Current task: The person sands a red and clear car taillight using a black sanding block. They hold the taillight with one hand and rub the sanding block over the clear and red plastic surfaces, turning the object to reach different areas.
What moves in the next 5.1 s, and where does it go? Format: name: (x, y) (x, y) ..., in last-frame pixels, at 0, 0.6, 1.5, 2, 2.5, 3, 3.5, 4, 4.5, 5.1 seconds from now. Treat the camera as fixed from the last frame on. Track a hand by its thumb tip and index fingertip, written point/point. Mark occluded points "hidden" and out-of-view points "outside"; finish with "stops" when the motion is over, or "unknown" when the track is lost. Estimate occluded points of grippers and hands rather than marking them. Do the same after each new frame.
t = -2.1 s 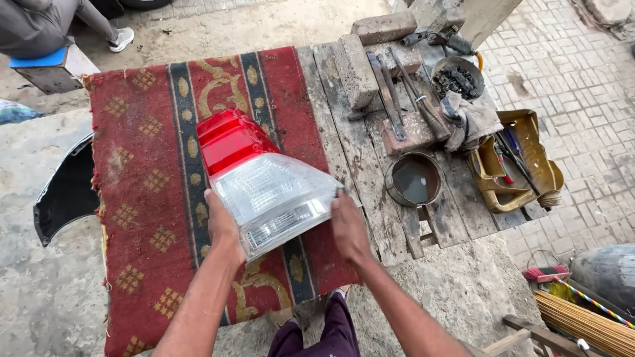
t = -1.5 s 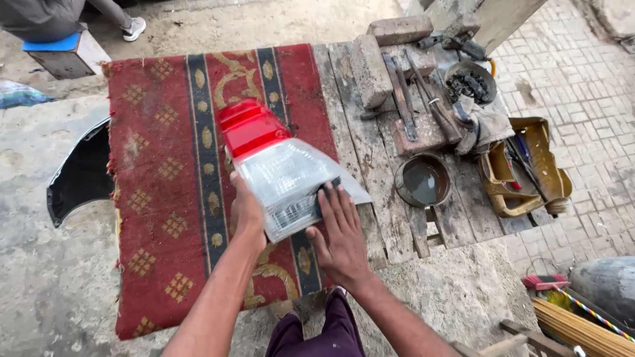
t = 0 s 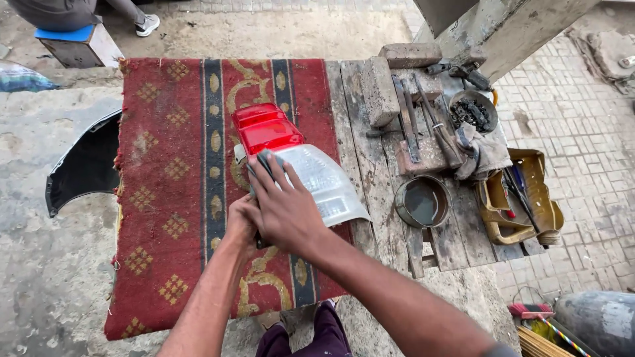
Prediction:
red and clear car taillight: (298, 167) (281, 167) (295, 159) (298, 161) (298, 159) (300, 160) (301, 156) (299, 157) (302, 154) (305, 153)
black sanding block: (266, 162) (299, 149) (318, 171) (304, 193) (342, 187) (315, 188) (312, 189) (343, 181) (320, 183) (329, 181)
left hand: (270, 198)/(281, 199) (263, 184)/(277, 192) (272, 170)/(285, 178) (273, 174)/(283, 180) (267, 171)/(282, 180) (273, 168)/(288, 180) (276, 168)/(290, 177) (274, 167)/(290, 174) (278, 167)/(294, 176) (287, 164)/(300, 178)
right hand: (237, 208)/(249, 173) (267, 186)/(283, 158) (297, 210)/(310, 168) (292, 244)/(293, 202) (318, 226)/(333, 186) (303, 234)/(305, 194) (294, 240)/(299, 194) (331, 218)/(332, 184) (313, 234)/(310, 194) (325, 230)/(321, 190)

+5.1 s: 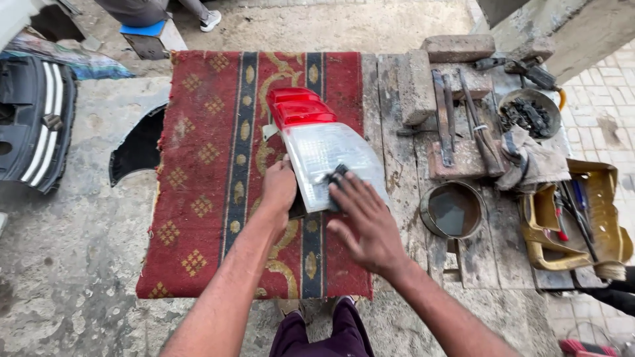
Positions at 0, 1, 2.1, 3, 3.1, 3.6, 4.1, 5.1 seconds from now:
red and clear car taillight: (319, 147) (316, 149) (314, 153) (301, 171) (301, 177) (300, 183) (299, 183) (296, 174)
black sanding block: (337, 178) (367, 177) (386, 188) (380, 206) (378, 206) (371, 207) (348, 172) (303, 137)
left hand: (300, 156)/(314, 172) (293, 161)/(307, 169) (286, 161)/(298, 167) (272, 181)/(280, 182) (269, 192)/(276, 190) (265, 201)/(272, 197) (266, 200)/(276, 200) (279, 184)/(291, 190)
right hand: (327, 226)/(329, 186) (356, 208)/(361, 177) (368, 199)/(385, 185) (374, 213)/(376, 201) (383, 217)/(387, 209) (362, 213)/(370, 205) (354, 159)/(341, 171) (288, 159)/(295, 143)

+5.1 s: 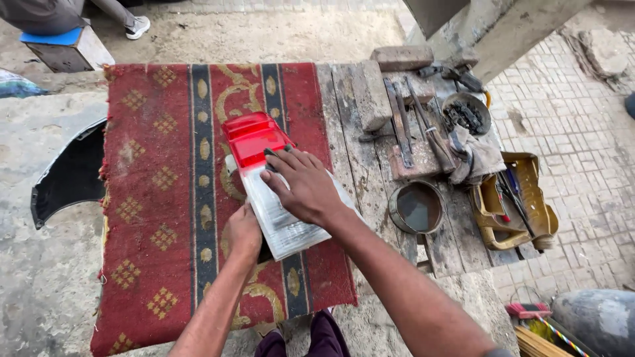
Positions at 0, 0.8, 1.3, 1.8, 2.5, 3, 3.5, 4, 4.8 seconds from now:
red and clear car taillight: (270, 190) (312, 157) (302, 151) (305, 153) (304, 158) (288, 192) (287, 162) (327, 128) (320, 171)
black sanding block: (277, 154) (278, 150) (332, 165) (342, 176) (336, 191) (361, 215) (356, 168) (326, 145) (339, 190)
left hand: (254, 203)/(266, 207) (285, 179)/(293, 195) (286, 155)/(297, 175) (285, 154)/(294, 177) (285, 158)/(296, 180) (283, 161)/(278, 169) (285, 177)/(267, 158) (332, 198)/(312, 177) (313, 117)/(289, 129)
right hand: (265, 178)/(268, 160) (249, 189)/(261, 155) (318, 197)/(329, 162) (338, 208)/(332, 175) (326, 231)/(332, 190) (373, 215)/(358, 213) (365, 173)/(357, 160) (285, 190)/(300, 143) (300, 224)/(326, 187)

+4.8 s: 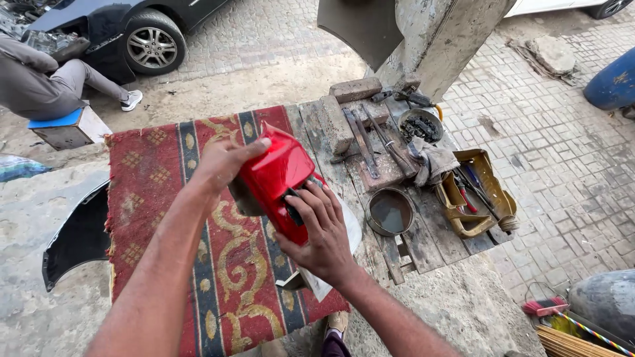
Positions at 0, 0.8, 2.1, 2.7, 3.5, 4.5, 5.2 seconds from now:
red and clear car taillight: (286, 188) (278, 201) (274, 201) (263, 201) (263, 183) (269, 188) (266, 187)
black sanding block: (301, 199) (292, 179) (245, 136) (252, 156) (262, 185) (253, 200) (266, 215)
left hand: (272, 146)/(257, 159) (274, 165)/(266, 162) (229, 147)/(262, 163) (222, 156)/(249, 163) (223, 153)/(258, 163) (220, 155)/(252, 164) (209, 152)/(253, 165)
right hand: (274, 233)/(288, 198) (277, 203)/(290, 164) (228, 157)/(243, 128) (279, 177)/(281, 166) (220, 231)/(244, 183) (211, 254)/(236, 200) (236, 260)/(241, 227)

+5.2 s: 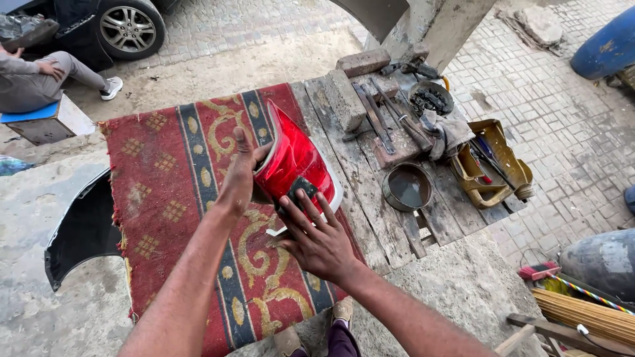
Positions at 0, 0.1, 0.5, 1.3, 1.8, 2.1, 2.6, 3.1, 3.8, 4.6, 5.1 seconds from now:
black sanding block: (300, 195) (287, 181) (304, 207) (328, 191) (311, 134) (315, 137) (264, 96) (301, 134) (339, 173) (336, 168) (342, 193)
left hand: (236, 130)/(275, 144) (236, 131)/(277, 140) (232, 131)/(263, 142) (273, 147)/(272, 150) (270, 141)/(277, 147) (262, 144)/(263, 146) (283, 140)/(281, 137) (286, 143)/(280, 139) (270, 143)/(269, 144) (275, 140)/(271, 140) (278, 143)/(265, 142)
right hand: (272, 244)/(274, 209) (261, 235)/(264, 198) (281, 250)/(284, 222) (294, 229)/(317, 185) (307, 156)/(302, 129) (324, 147)/(318, 126) (275, 96)/(256, 88) (301, 127)/(283, 133) (354, 163)/(349, 159) (340, 164)/(342, 148) (342, 181)/(348, 173)

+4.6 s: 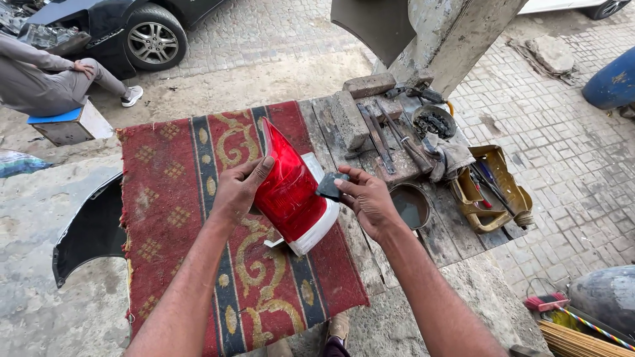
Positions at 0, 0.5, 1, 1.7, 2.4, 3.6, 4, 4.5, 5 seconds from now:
red and clear car taillight: (292, 191) (293, 192) (296, 195) (281, 186) (276, 173) (280, 176) (272, 184) (276, 194) (281, 175)
black sanding block: (332, 186) (338, 211) (336, 179) (346, 153) (289, 153) hidden (275, 152) (278, 151) (263, 192)
left hand: (274, 157)/(271, 157) (278, 160)/(267, 158) (263, 162)/(259, 168) (264, 160)/(254, 155) (262, 164)/(253, 155) (278, 164)/(266, 152) (272, 159)/(265, 151) (273, 163)/(270, 160) (222, 137)/(264, 154)
right hand: (336, 183)/(340, 167) (338, 199)/(344, 192) (345, 162)/(348, 163) (354, 144)/(357, 149) (307, 160)/(290, 157) (287, 134)/(270, 127) (277, 173)/(270, 152) (268, 180)/(272, 150) (229, 244)/(242, 195)

